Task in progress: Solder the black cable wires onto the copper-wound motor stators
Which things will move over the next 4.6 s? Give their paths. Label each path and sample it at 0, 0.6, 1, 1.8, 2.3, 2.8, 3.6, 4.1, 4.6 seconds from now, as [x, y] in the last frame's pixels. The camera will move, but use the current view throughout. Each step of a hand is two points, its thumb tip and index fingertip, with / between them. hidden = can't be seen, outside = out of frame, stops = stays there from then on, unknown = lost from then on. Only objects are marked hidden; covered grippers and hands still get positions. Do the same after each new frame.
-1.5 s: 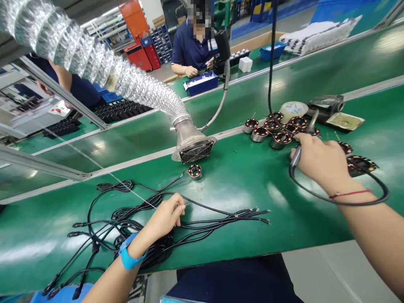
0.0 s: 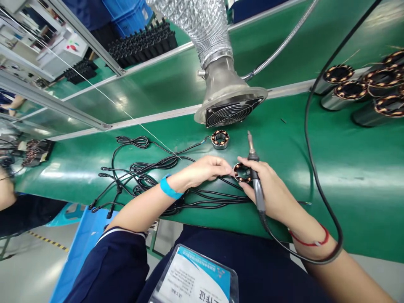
soldering iron: [256, 181] [263, 175] [262, 176] [271, 173] [317, 203] [303, 194] [290, 184] [309, 198] [306, 195]
copper-wound motor stator: [242, 173] [248, 170] [248, 169] [256, 163] stops
thin solder wire: [117, 106] [130, 100] [127, 109] [126, 107] [129, 103] [127, 104] [128, 98] [139, 114] [149, 120]
left hand: [236, 169]/[231, 174] [235, 172]/[232, 176] [245, 162]/[240, 168] [241, 187]/[242, 182] [249, 189]/[243, 190] [250, 187]/[246, 184] [255, 177]/[247, 181] [239, 161]/[238, 164] [239, 160]/[237, 163]
right hand: [241, 181]/[239, 161] [241, 175]/[246, 158] [242, 175]/[246, 158] [253, 171]/[255, 153] [282, 186]/[294, 167] [268, 184]/[276, 169] [258, 173]/[270, 157] [283, 186]/[286, 174] unknown

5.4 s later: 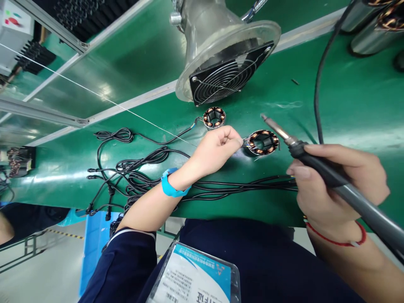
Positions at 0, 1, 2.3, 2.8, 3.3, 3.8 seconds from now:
soldering iron: [331, 177] [276, 153] [329, 202] [328, 200] [322, 199] [290, 169]
thin solder wire: [114, 104] [96, 97] [123, 112] [127, 115] [124, 114] [116, 110]
left hand: [238, 142]/[238, 147] [236, 142]/[237, 143] [238, 153]/[238, 158] [238, 151]/[238, 156] stops
right hand: [287, 166]/[304, 143] [250, 151]/[255, 125] [292, 187]/[297, 172] [288, 186]/[298, 171] [275, 176]/[291, 154] [260, 157]/[269, 127]

